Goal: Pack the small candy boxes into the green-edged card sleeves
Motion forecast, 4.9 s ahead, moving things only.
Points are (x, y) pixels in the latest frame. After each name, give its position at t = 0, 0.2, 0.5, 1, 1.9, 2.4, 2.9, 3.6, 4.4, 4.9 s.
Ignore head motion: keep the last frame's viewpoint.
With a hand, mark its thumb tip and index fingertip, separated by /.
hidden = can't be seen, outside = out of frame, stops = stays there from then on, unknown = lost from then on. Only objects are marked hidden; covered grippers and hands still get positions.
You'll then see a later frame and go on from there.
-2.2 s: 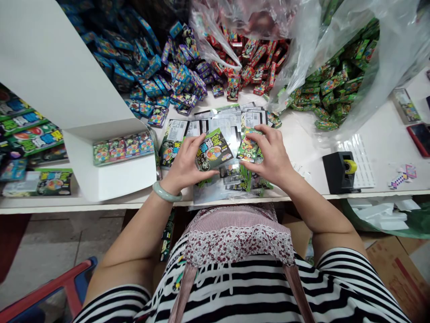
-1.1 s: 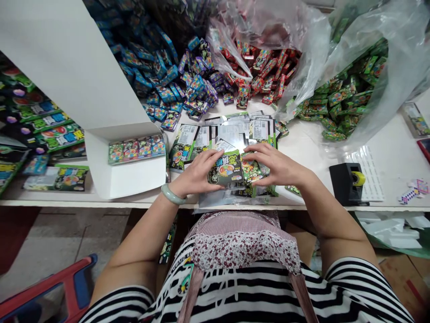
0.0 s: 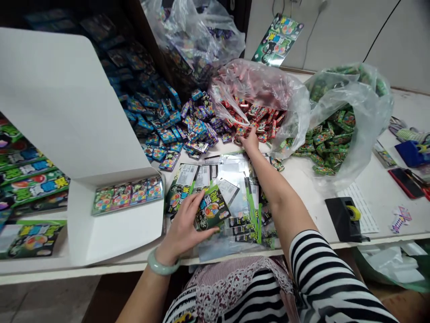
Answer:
green-edged card sleeve: (211, 207) (207, 205) (212, 203) (220, 205) (224, 207) (209, 214) (212, 210) (217, 215) (225, 210) (225, 214)
red candy box: (241, 135) (242, 137) (256, 167) (257, 180) (242, 215) hidden hidden hidden hidden hidden
purple candy box: hidden hidden hidden hidden (198, 158) (194, 151) (220, 162) (231, 203) (255, 203) (251, 211)
left hand: (217, 224)/(205, 190) (212, 221)/(201, 187) (217, 219)/(207, 186) (224, 225)/(215, 190) (229, 228)/(219, 191) (217, 232)/(201, 195) (216, 228)/(206, 194) (227, 199)/(222, 182) (228, 229)/(223, 194) (226, 232)/(224, 198)
right hand: (239, 137)/(248, 126) (245, 139)/(249, 130) (254, 168)/(252, 158) (258, 189)/(248, 171) (241, 217)/(232, 199) (205, 155)/(202, 145) (228, 161)/(231, 164) (234, 218)/(234, 193) (252, 214)/(248, 196) (249, 227)/(246, 208)

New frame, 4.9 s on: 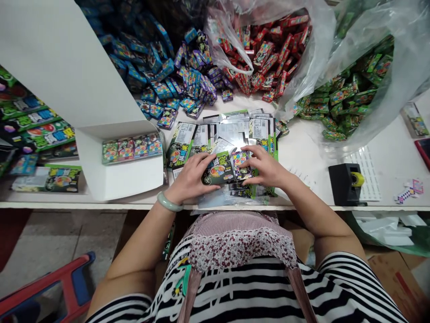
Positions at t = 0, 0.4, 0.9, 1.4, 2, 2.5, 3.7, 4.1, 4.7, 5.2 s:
green-edged card sleeve: (218, 170) (222, 172) (222, 169) (221, 166) (203, 164) (195, 164) (225, 173) (227, 169) (228, 182) (221, 191)
purple candy box: (241, 164) (242, 168) (241, 163) (234, 158) hidden hidden hidden hidden hidden hidden
blue candy box: hidden hidden hidden hidden (196, 77) (223, 123) (246, 169) (244, 163) (230, 160) (220, 169)
left hand: (220, 186)/(218, 155) (222, 191)/(223, 158) (220, 189)/(221, 156) (224, 185)/(219, 152) (211, 182)/(196, 147) (203, 180)/(189, 148) (223, 190)/(223, 157) (227, 187)/(221, 154) (223, 177)/(212, 155) (208, 174)/(209, 173)
right hand: (241, 182)/(240, 166) (244, 184)/(238, 167) (242, 179)/(237, 163) (235, 175)/(231, 149) (193, 82)/(197, 67) (225, 109)/(227, 113) (246, 184)/(233, 157) (238, 186)/(229, 149) (242, 168)/(244, 145) (237, 173)/(228, 169)

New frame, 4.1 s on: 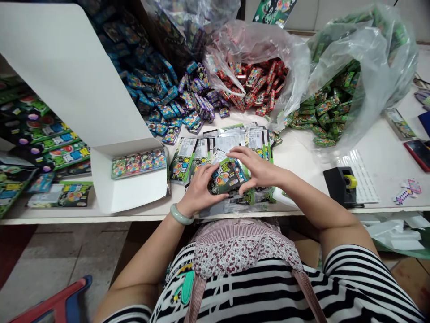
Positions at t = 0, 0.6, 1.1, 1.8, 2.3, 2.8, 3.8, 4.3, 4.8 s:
green-edged card sleeve: (226, 177) (227, 188) (220, 197) (216, 205) (220, 208) (219, 211) (224, 202) (226, 197) (225, 202)
blue candy box: (241, 170) (228, 168) (219, 177) hidden hidden hidden hidden hidden hidden
left hand: (227, 194)/(220, 164) (222, 184)/(212, 165) (209, 181)/(210, 182) (202, 185)/(205, 175) (214, 189)/(214, 184) (215, 193)/(219, 189) unknown
right hand: (236, 192)/(227, 159) (239, 175)/(240, 155) (235, 180)/(226, 177) (230, 180)/(232, 170) (227, 184)/(234, 181) (232, 188)/(231, 187) (311, 188)/(308, 185) (329, 195)/(328, 195) (225, 179)/(226, 180)

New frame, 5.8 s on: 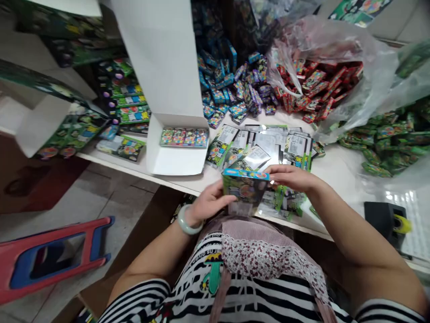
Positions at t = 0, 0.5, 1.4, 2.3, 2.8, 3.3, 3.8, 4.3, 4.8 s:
green-edged card sleeve: (245, 189) (187, 136) (183, 135) stops
green-edged card sleeve: (253, 161) (253, 161) (246, 171) (263, 162) (265, 165) (256, 189) (261, 202) (262, 198) (265, 198)
left hand: (232, 195)/(235, 186) (183, 144)/(190, 134) (248, 168)/(246, 154) (248, 161)/(257, 152) (255, 167)/(257, 165) (255, 172)/(252, 150) (259, 187)/(259, 168) (260, 170)/(260, 174) (264, 172)/(260, 171)
right hand: (267, 178)/(265, 177) (263, 177)/(262, 176) (259, 171)/(263, 156) (276, 155)/(269, 157) (270, 171)/(272, 165) (269, 191)/(270, 181) (276, 185)/(277, 175) (278, 176)/(278, 178) (276, 180)/(282, 180)

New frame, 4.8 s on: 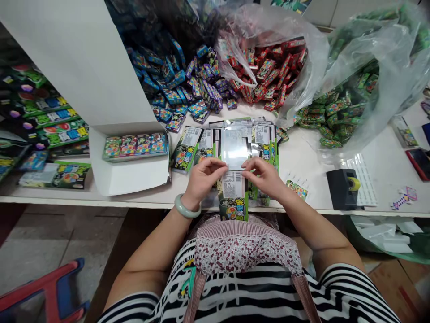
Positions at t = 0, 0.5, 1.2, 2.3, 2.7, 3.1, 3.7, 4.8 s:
green-edged card sleeve: (233, 195) (233, 195) (235, 198) (237, 192) (239, 195) (232, 195) (233, 191) (232, 169)
green candy box: (296, 189) (296, 189) (296, 189) (296, 189) (296, 189) (296, 189) (296, 189) (270, 158)
left hand: (228, 169)/(225, 169) (230, 171)/(226, 169) (230, 177)/(228, 175) (230, 171)/(226, 170) (235, 172)/(232, 174) (236, 175)/(229, 172) (223, 169)/(223, 164) (228, 165)/(222, 149)
right hand: (241, 174)/(248, 172) (237, 170)/(242, 172) (241, 177)/(241, 178) (321, 181)/(323, 183) (240, 169)/(243, 171) (235, 168)/(237, 169) (262, 154)/(260, 152) (284, 165)/(277, 164)

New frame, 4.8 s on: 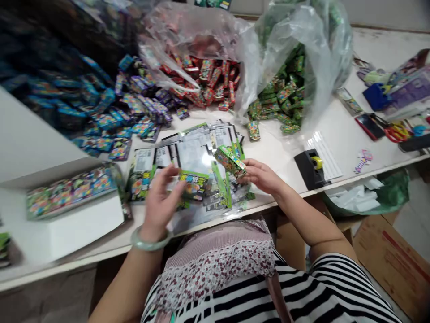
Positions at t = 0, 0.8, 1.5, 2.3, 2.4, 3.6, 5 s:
green-edged card sleeve: (192, 187) (163, 188) (187, 185) (190, 190) (189, 192) (174, 180) (191, 188)
green candy box: (230, 162) (207, 187) (223, 178) (216, 180) (216, 180) (217, 170) (208, 178)
left hand: (185, 184)/(175, 168) (201, 189)/(200, 184) (186, 199)/(186, 168) (193, 211)/(185, 175) (193, 211)/(185, 176) (186, 201)/(163, 168) (194, 205)/(181, 175)
right hand: (241, 169)/(237, 167) (208, 200)/(186, 178) (221, 197)/(209, 173) (215, 196)/(198, 176) (215, 196)/(198, 176) (212, 188)/(207, 164) (203, 198)/(192, 168)

